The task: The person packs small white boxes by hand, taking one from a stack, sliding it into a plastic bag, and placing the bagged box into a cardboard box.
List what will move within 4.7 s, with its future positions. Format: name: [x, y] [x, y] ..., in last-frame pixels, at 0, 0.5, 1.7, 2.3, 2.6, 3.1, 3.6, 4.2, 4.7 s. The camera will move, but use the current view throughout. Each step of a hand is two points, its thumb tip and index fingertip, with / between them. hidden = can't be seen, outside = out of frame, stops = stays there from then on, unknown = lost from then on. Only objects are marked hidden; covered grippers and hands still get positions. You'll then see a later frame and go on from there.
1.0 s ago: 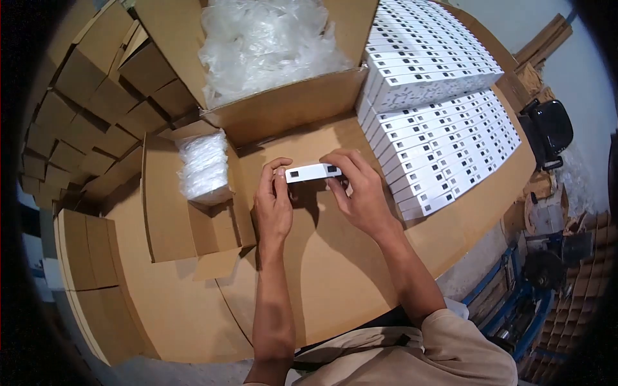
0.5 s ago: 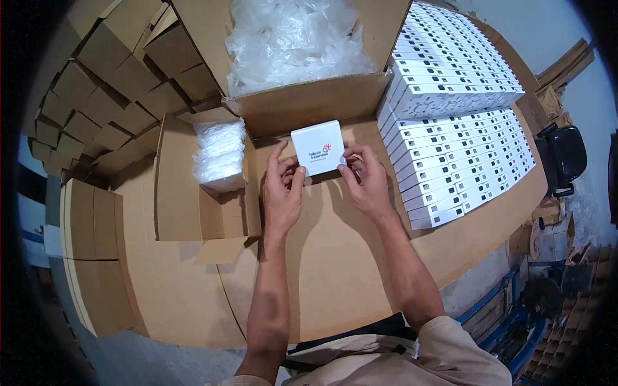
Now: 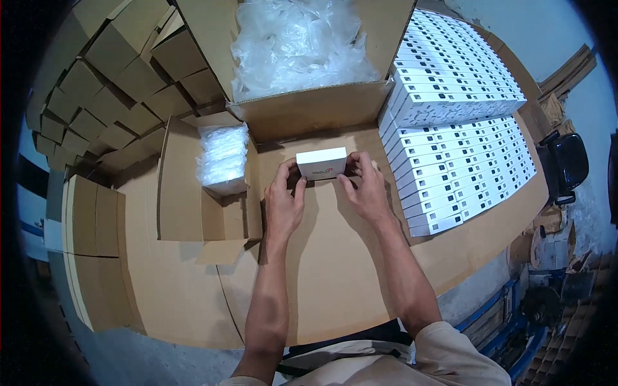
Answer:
clear plastic bag: hidden hidden hidden [311, 4] [300, 32] [329, 217] [344, 194] [331, 217] [340, 220]
left hand: [300, 180]/[297, 161] [301, 182]/[294, 160] [347, 43]/[339, 41] outside [273, 16]/[287, 11] [315, 198]/[322, 192] [312, 203]/[311, 204] [300, 195]/[305, 198] [313, 198]/[305, 196]
right hand: [340, 176]/[350, 159] [349, 180]/[351, 159] [356, 182]/[355, 155] [360, 183]/[356, 156] [363, 185]/[367, 160] [331, 220]/[332, 203] [365, 189]/[367, 190] [341, 214]/[355, 221] [368, 201]/[368, 194]

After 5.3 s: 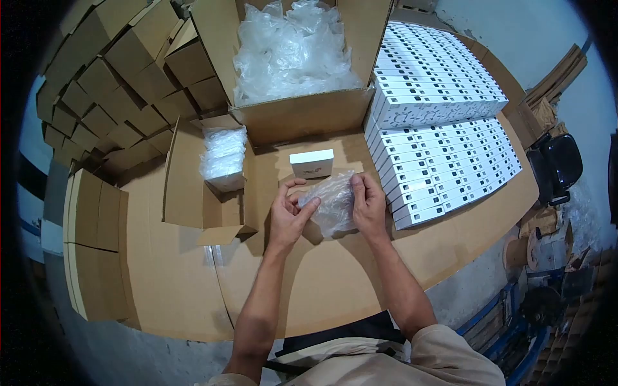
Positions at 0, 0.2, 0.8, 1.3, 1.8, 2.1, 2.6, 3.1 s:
clear plastic bag: [331, 203] [331, 197] [332, 200] [318, 204] [314, 200] [321, 210] stops
left hand: [318, 199]/[306, 184] [330, 209]/[322, 192] [319, 196]/[320, 195] [292, 187]/[295, 192] [280, 185]/[286, 191] [313, 195]/[305, 187] [323, 206]/[310, 189] [319, 207]/[309, 191]
right hand: [354, 176]/[350, 183] [362, 176]/[357, 187] [363, 179]/[360, 185] [346, 183]/[345, 190] [330, 192]/[337, 195] [334, 184]/[332, 192] [336, 195]/[340, 181] [334, 208]/[339, 199]

